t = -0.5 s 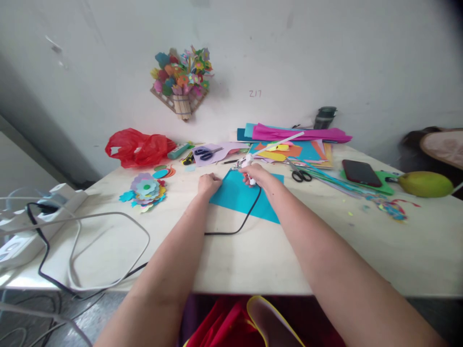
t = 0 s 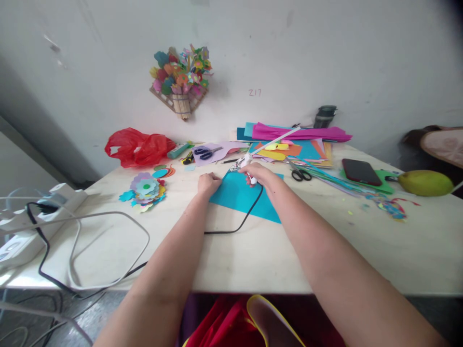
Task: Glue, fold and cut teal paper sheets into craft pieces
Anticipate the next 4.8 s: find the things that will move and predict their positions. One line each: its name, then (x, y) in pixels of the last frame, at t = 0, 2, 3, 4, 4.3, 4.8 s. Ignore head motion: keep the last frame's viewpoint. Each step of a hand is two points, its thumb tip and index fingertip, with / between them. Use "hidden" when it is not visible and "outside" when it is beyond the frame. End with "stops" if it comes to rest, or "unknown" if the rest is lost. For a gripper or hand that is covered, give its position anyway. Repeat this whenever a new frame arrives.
teal paper sheet: (246, 194) hidden (248, 188) (248, 187) (248, 189) (240, 201)

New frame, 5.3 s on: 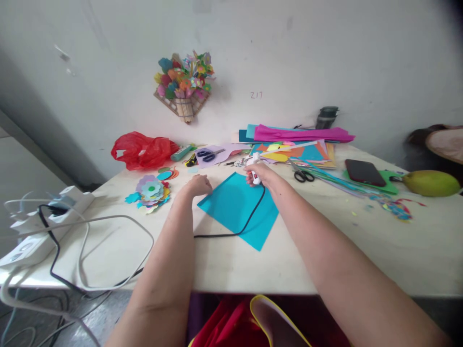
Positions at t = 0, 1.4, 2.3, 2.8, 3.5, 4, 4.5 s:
white hot glue gun: (252, 161) (252, 165) (249, 167) (249, 167) (247, 168) (244, 170) (241, 171)
teal paper sheet: (242, 205) (250, 191) (256, 191) stops
left hand: (209, 193)/(212, 191) (214, 186)/(213, 185) stops
right hand: (245, 170)/(247, 172) (247, 176)/(247, 177) (245, 179)/(246, 179) (243, 178)/(246, 177) (242, 179)/(245, 179) (240, 181)/(242, 181) (239, 183)/(240, 183)

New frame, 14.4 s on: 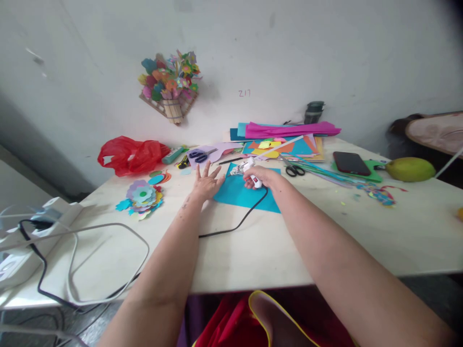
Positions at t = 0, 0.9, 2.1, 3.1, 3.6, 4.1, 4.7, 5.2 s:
white hot glue gun: (246, 167) (248, 167) (253, 164) (255, 163) (254, 163) (256, 163) (256, 162) (251, 161)
left hand: (224, 179)/(226, 179) (225, 180)/(226, 179) (224, 180)/(226, 174) (227, 174)/(228, 169) (226, 172)/(227, 166) (227, 173)/(230, 164) (225, 172)/(225, 162) (223, 182)/(219, 171)

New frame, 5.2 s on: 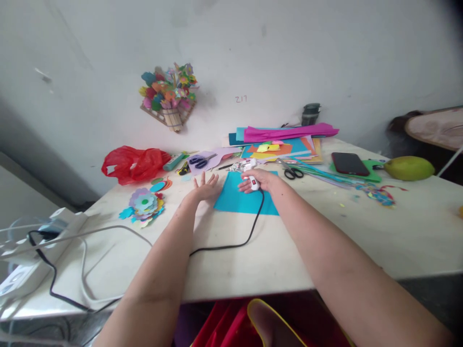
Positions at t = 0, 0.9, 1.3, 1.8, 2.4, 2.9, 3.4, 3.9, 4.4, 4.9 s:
white hot glue gun: (249, 166) (249, 166) (250, 164) (250, 164) (250, 164) (250, 165) (251, 162) (232, 162) (196, 165) (184, 183)
left hand: (222, 187)/(219, 175) (223, 188)/(218, 177) (219, 186)/(214, 176) (221, 189)/(217, 179) (219, 189)/(215, 177) (220, 197)/(212, 182) (215, 190)/(212, 179) (234, 185)/(230, 180) (199, 178)/(196, 180) (184, 192)/(179, 192)
right hand: (242, 176)/(242, 178) (241, 175)/(242, 177) (242, 172)/(242, 172) (242, 173)/(242, 173) (242, 173)/(242, 173) (242, 173)/(242, 173) (242, 169)/(242, 170) (223, 162)/(223, 168) (212, 181)/(213, 178) (225, 194)/(228, 181)

